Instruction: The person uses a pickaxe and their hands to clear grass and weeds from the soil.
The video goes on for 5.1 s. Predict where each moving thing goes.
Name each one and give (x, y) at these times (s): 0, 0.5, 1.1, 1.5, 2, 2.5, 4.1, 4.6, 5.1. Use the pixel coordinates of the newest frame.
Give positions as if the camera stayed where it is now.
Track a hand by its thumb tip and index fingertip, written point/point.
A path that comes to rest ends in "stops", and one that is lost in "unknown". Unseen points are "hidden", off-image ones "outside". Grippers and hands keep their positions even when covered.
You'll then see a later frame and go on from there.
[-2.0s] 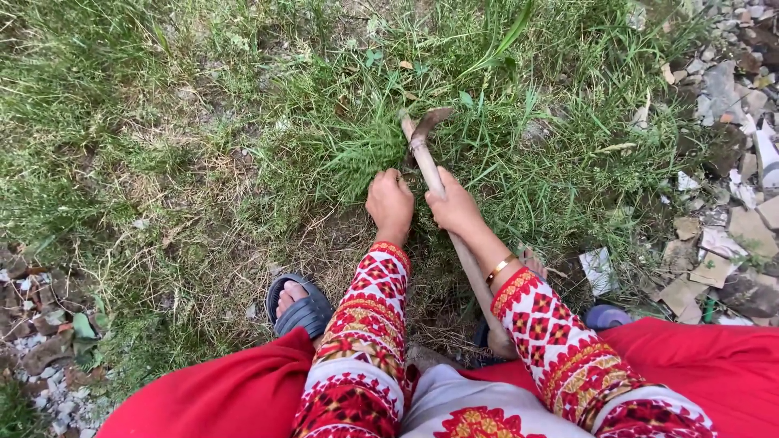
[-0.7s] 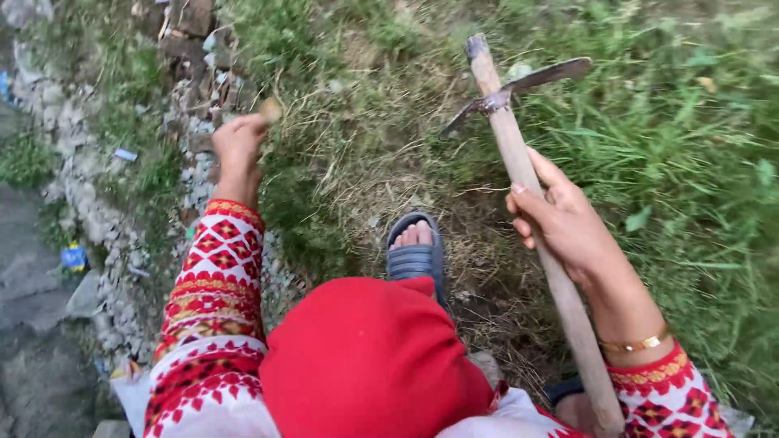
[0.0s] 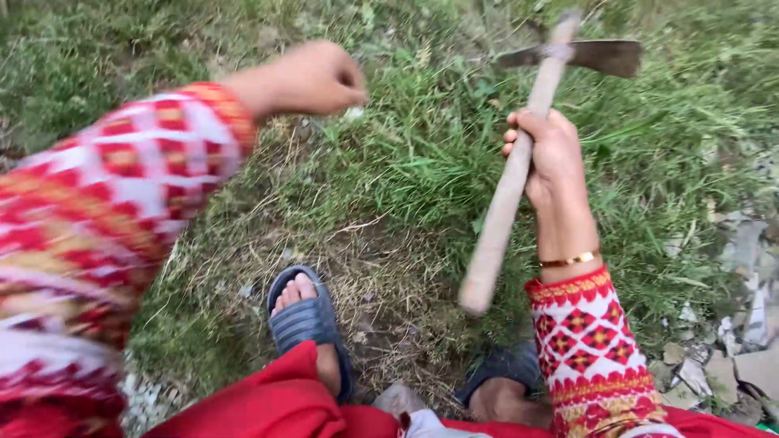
wooden-handled pickaxe: (528, 131) (469, 127) (472, 126) (477, 127) (377, 194) (414, 203) (533, 236) (527, 233) (522, 238)
small dry plant scrap: hidden hidden hidden (442, 75) (134, 166) hidden hidden hidden hidden
left hand: (360, 97)/(357, 99) (420, 123)/(424, 104) (433, 100)/(438, 85) (430, 69)/(428, 71) (120, 165)/(118, 161) (138, 146)/(136, 138) unknown
right hand: (518, 112)/(519, 109) (457, 132)/(468, 109) (454, 126)/(467, 100) (459, 126)/(467, 101) (356, 204)/(348, 155) (394, 217)/(396, 166) (519, 228)/(535, 204) (516, 237)/(539, 210) (509, 238)/(523, 215)

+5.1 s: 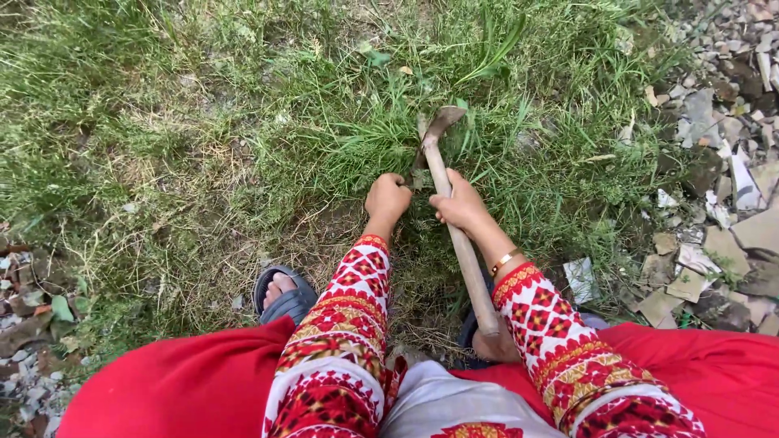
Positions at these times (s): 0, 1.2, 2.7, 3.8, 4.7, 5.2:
wooden-handled pickaxe: (444, 192) (432, 189) (428, 188) (426, 189) (425, 189) (456, 155)
left hand: (403, 189)/(402, 181) (394, 183)/(389, 179) (391, 179)/(385, 175) (393, 184)/(389, 180) (392, 185)/(388, 183) (384, 147)/(387, 143)
right hand: (430, 197)/(440, 168) (420, 194)/(436, 156) (419, 201)/(433, 156) (417, 199)/(430, 152) (418, 198)/(428, 153) (438, 155)/(459, 108)

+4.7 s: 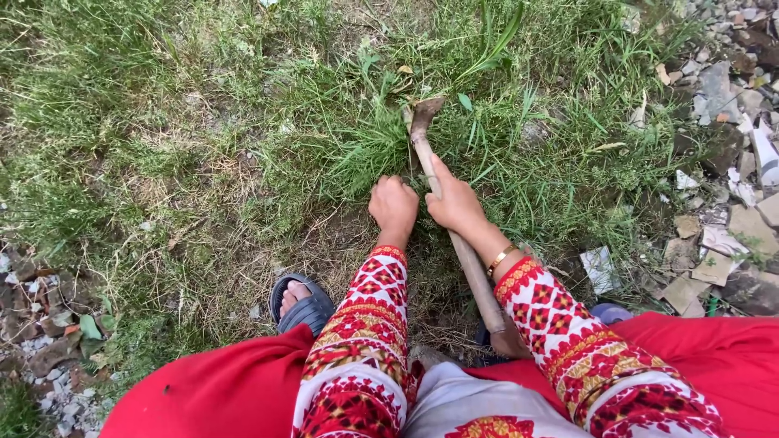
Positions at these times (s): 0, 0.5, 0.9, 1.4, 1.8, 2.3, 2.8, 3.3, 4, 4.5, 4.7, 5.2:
wooden-handled pickaxe: (436, 189) (464, 152) (435, 153) (270, 235) (280, 256) (396, 111) (494, 71) (484, 78) (479, 85) (480, 83) (480, 88) (482, 92)
green leaf: hidden hidden (343, 82) (111, 228) (85, 332) hidden hidden hidden hidden hidden hidden hidden
left hand: (403, 187)/(400, 184) (391, 150)/(395, 145) (314, 83)/(321, 67) (100, 250)/(88, 236) (67, 340)/(71, 341) (34, 164)/(39, 151) (425, 92)/(430, 88) (418, 112)/(418, 79) (414, 107)/(412, 79) (428, 95)/(429, 84) (427, 108)/(429, 94) (420, 113)/(419, 102)
right hand: (429, 198)/(437, 152) (444, 154)/(463, 104) (408, 159)/(419, 94) (257, 256)/(242, 190) (272, 282)/(253, 216) (371, 128)/(361, 50) (467, 84)/(478, 76) (460, 80)/(468, 77) (456, 83)/(463, 78) (459, 84)/(464, 78) stops

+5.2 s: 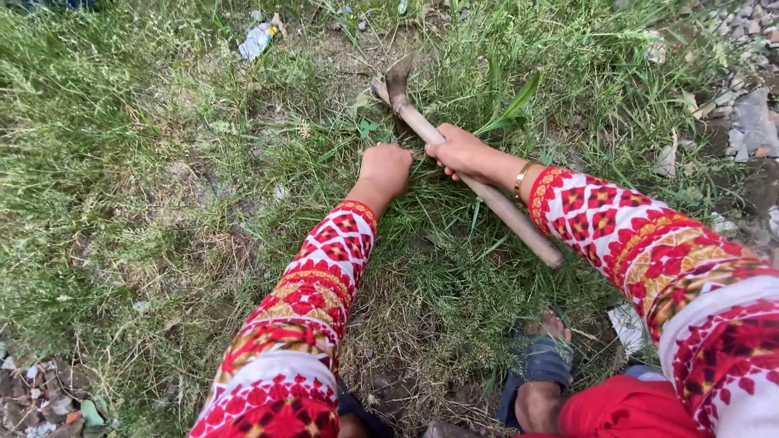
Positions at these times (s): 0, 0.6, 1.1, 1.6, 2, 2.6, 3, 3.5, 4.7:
wooden-handled pickaxe: (444, 150) (443, 146) (445, 145) (455, 151) (451, 151) (446, 160) (375, 219) (223, 414) (489, 188)
yellowish dry leaf: hidden hidden hidden (401, 150) (398, 145) (390, 133) (219, 266) outside hidden
left hand: (400, 174)/(398, 167) (399, 170)/(400, 158) (397, 173)/(397, 159) (389, 173)/(385, 166) (397, 180)/(389, 163) (384, 166)/(388, 144) (192, 289)/(217, 270) outside (423, 192)/(417, 190)
right hand: (427, 147)/(431, 145) (424, 146)/(431, 143) (425, 147)/(435, 144) (432, 146)/(441, 143) (428, 147)/(440, 142) (425, 163)/(436, 156) (359, 233)/(363, 220) outside/(221, 410) (462, 190)/(465, 188)

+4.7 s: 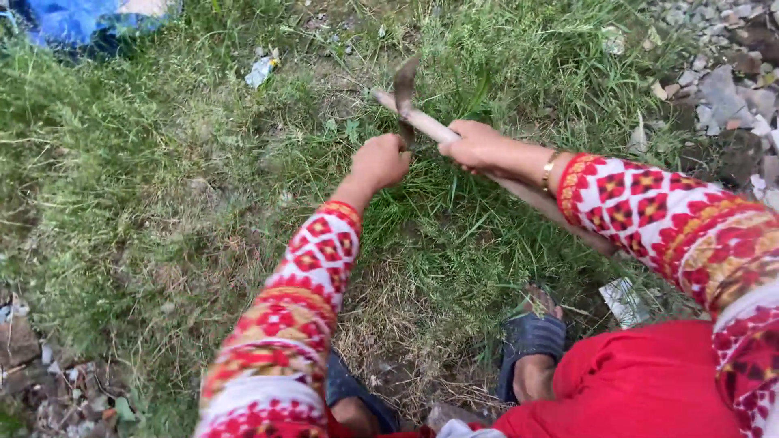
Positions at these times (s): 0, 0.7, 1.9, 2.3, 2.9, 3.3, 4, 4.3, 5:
wooden-handled pickaxe: (469, 148) (466, 146) (472, 151) (471, 156) (476, 158) (478, 157) (472, 172) (462, 179) (343, 278)
thin withered leaf: hidden hidden hidden hidden hidden hidden (412, 96) (361, 118) (72, 371)
left hand: (406, 155)/(402, 154) (422, 176)/(418, 159) (409, 142)/(391, 147) (408, 161)/(403, 142) (427, 178)/(427, 158) (418, 169)/(419, 159) (405, 105)/(398, 92) (353, 128)/(340, 102) (78, 385)/(67, 380)
right hand: (441, 151)/(447, 149) (444, 143)/(451, 139) (448, 148)/(454, 145) (450, 152)/(456, 149) (453, 155)/(460, 151) (454, 153)/(463, 149) (446, 168)/(460, 157) (439, 180)/(451, 162) (337, 302)/(335, 274)

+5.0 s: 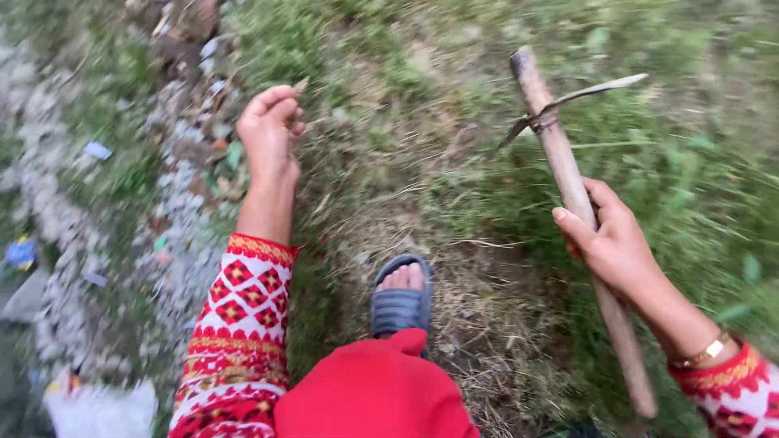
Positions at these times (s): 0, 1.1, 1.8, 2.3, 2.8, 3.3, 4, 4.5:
wooden-handled pickaxe: (575, 201) (738, 292) (663, 276) (658, 272) (658, 285) (657, 280) stops
left hand: (296, 102)/(292, 92) (607, 256)/(599, 253) (587, 268)/(601, 252) (587, 270)/(595, 254) (596, 261)/(599, 248) stops
right hand: (554, 216)/(562, 191) (709, 285)/(717, 282) (650, 280)/(659, 271) (643, 274)/(656, 255) (647, 289)/(651, 273) (647, 287)/(657, 264) (647, 289)/(657, 263) (649, 286)/(660, 259)

